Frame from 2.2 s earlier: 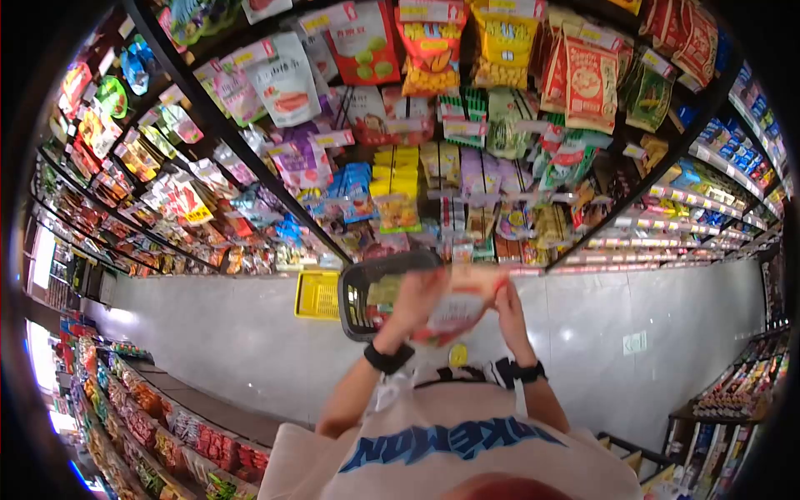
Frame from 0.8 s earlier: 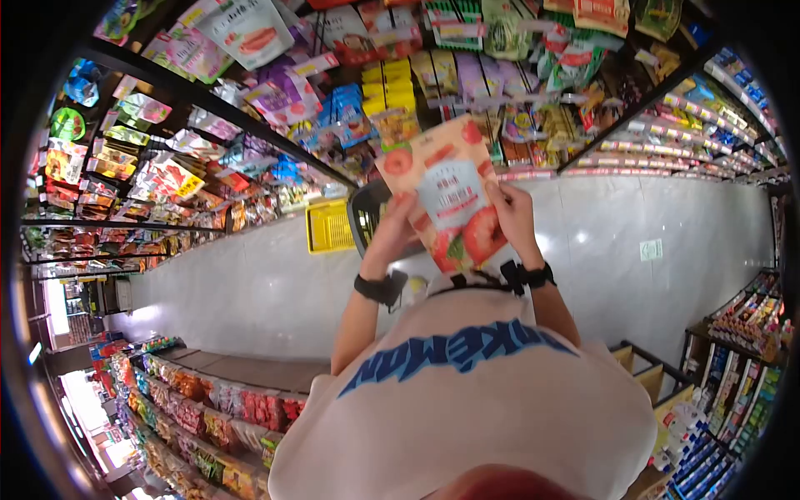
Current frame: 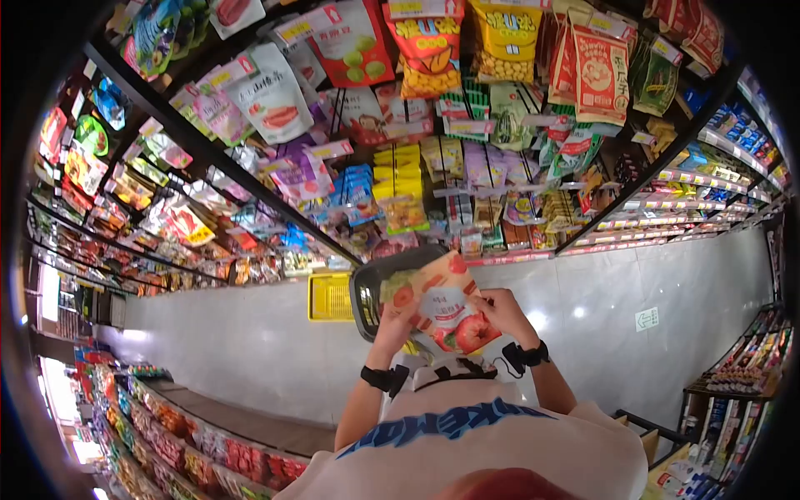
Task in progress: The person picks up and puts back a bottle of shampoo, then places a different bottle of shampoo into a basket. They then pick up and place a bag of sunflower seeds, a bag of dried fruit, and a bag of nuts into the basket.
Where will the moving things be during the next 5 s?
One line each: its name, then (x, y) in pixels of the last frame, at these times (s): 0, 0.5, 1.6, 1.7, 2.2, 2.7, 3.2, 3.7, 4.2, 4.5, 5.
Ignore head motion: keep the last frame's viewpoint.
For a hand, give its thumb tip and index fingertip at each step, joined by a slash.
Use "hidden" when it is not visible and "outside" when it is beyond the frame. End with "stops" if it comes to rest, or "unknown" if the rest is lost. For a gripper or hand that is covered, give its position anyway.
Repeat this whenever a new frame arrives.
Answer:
peach-colored hawthorn snack bag: (442, 306) (409, 251) (410, 160) (410, 160) (416, 155) (410, 127) stops
left hand: (415, 297)/(418, 293) (393, 228)/(394, 233) (391, 140)/(392, 139) (393, 138)/(394, 136) (395, 122)/(398, 126) (373, 173)/(371, 167) (343, 293)/(348, 291) (355, 313)/(358, 309) (388, 339)/(383, 331) (386, 341)/(383, 332) (344, 298)/(351, 293)
right hand: (473, 297)/(479, 305) (416, 231)/(418, 230) (426, 134)/(427, 134) (428, 132)/(428, 133) (423, 124)/(426, 122) (444, 162)/(447, 151) (455, 244)/(451, 241) (440, 296)/(439, 296) (415, 325)/(409, 320) (404, 318)/(404, 314) (378, 316)/(366, 309)

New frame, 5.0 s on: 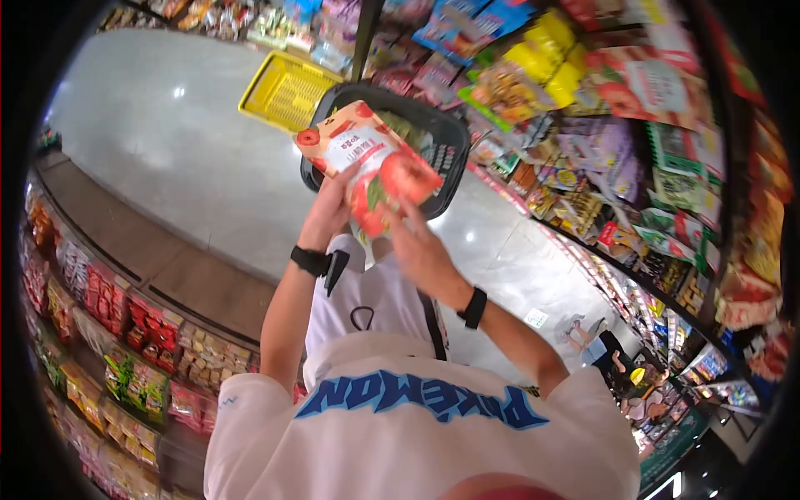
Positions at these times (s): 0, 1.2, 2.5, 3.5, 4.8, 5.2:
peach-colored hawthorn snack bag: (366, 162) (630, 224) (676, 163) (639, 94) (638, 86) (638, 86)
left hand: (354, 159)/(364, 151) (610, 213)/(613, 194) (693, 120)/(673, 122) (564, 59)/(560, 56) (326, 171)/(305, 157) (337, 175)/(317, 160)
right hand: (404, 237)/(391, 213) (626, 246)/(630, 222) (659, 180)/(658, 171) (641, 118)/(636, 122) (422, 178)/(424, 181) (380, 169)/(380, 171)

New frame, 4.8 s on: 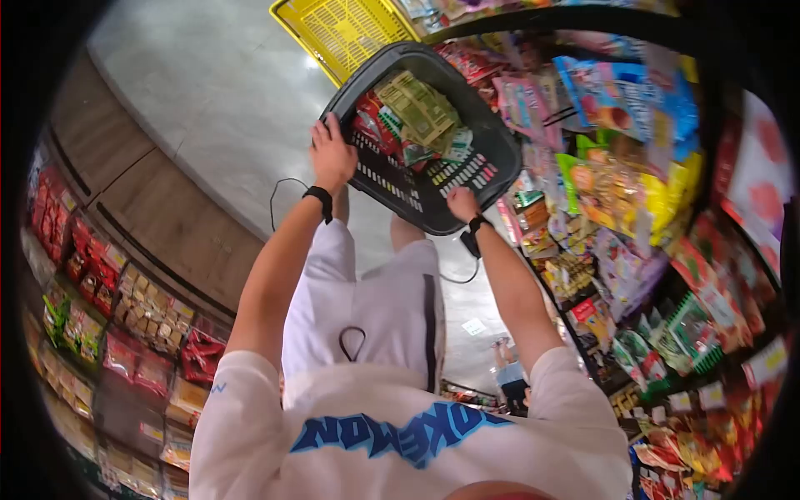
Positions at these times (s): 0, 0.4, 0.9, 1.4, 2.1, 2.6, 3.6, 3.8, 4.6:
green-striped snack bag: hidden (410, 154) (407, 155) (526, 302) (583, 428) (624, 354) (662, 318) (677, 296) (693, 301)
left hand: (350, 147)/(330, 118) (359, 153)/(343, 125) (362, 156)/(341, 128) (548, 391)/(567, 346) (615, 499)/(619, 488) (658, 417)/(661, 406) (695, 367)/(691, 367) (708, 348)/(703, 342) (430, 273)/(431, 247)
right hand: (449, 192)/(449, 194) (402, 149)/(400, 149) (425, 164)/(422, 165) (526, 445)/(555, 435) outside (644, 409)/(641, 401) (679, 384)/(671, 374) (691, 369)/(683, 355) (540, 343)/(540, 334)

